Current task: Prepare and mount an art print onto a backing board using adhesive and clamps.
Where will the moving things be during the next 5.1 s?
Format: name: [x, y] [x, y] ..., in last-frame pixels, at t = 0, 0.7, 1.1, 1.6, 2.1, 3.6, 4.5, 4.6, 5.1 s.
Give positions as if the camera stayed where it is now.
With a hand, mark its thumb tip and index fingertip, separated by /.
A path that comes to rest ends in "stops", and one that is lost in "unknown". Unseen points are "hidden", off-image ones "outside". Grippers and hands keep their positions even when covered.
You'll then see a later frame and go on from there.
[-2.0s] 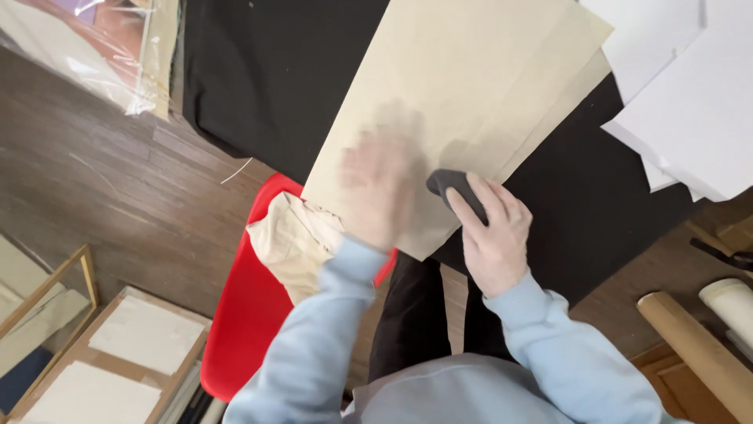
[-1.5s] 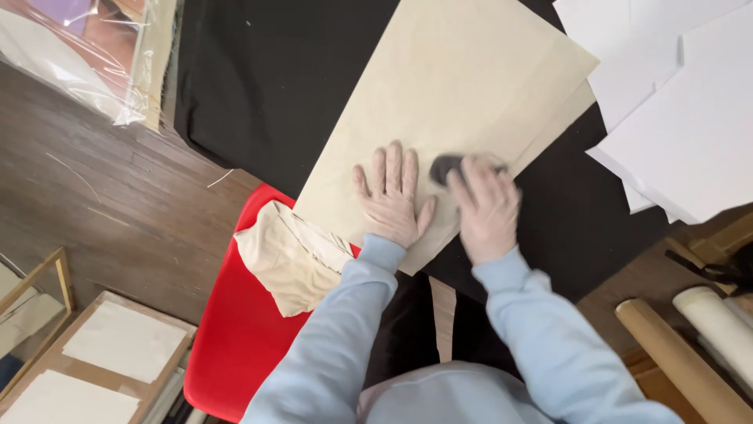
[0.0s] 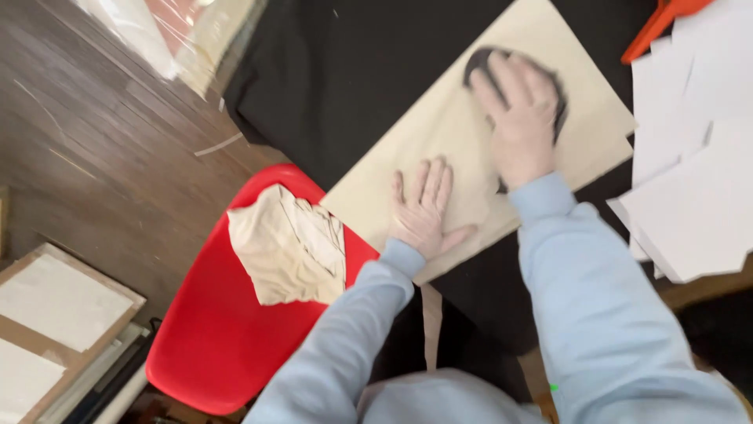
dark gray cloth: [518, 94] [494, 81] [524, 110] [468, 121] [379, 208] [502, 272] [555, 208] [513, 218] [516, 197]
left hand: [474, 237]/[445, 171] [473, 238]/[442, 173] [543, 185]/[533, 118] [585, 161]/[561, 88] [575, 156]/[564, 89] [472, 190]/[470, 147] [491, 231]/[456, 162] [478, 232]/[450, 164] [485, 234]/[447, 166]
right hand: [493, 109]/[475, 77] [473, 93]/[446, 66] [477, 125]/[485, 80] [451, 155]/[434, 115] [360, 254]/[343, 222] [468, 292]/[455, 275] [523, 198]/[517, 185] [490, 229]/[482, 205] [489, 196]/[480, 178]

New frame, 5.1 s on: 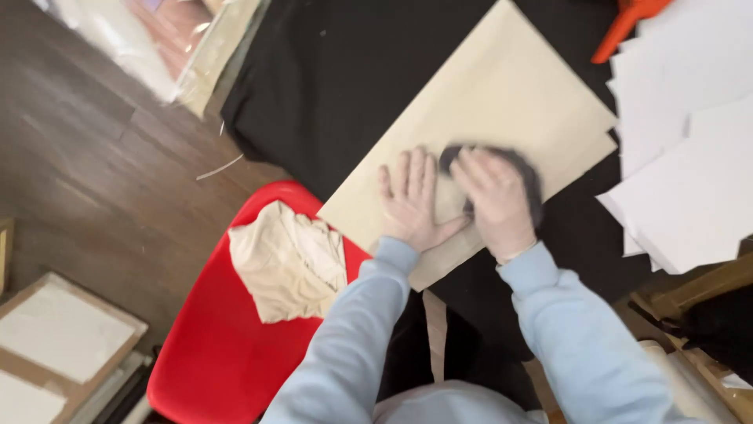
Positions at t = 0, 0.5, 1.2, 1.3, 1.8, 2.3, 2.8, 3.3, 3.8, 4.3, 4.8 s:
dark gray cloth: [494, 179] [487, 138] [471, 116] [474, 53] [456, 98] [374, 201] [483, 226] [488, 264] [547, 213] [489, 208] [478, 164]
left hand: [469, 221]/[426, 155] [463, 220]/[420, 155] [461, 220]/[419, 156] [454, 215]/[408, 155] [563, 139]/[524, 77] [543, 143]/[526, 74] [529, 147]/[526, 81] [497, 158]/[504, 107] [464, 207]/[436, 145] [455, 222]/[417, 157] [453, 223]/[415, 161]
right hand: [467, 181]/[457, 163] [454, 139]/[441, 129] [442, 126]/[420, 107] [458, 63]/[428, 39] [426, 143]/[408, 116] [356, 245]/[339, 215] [418, 232]/[408, 207] [449, 294]/[430, 276] [519, 210]/[510, 190] [465, 209]/[455, 184] [455, 173]/[439, 151]

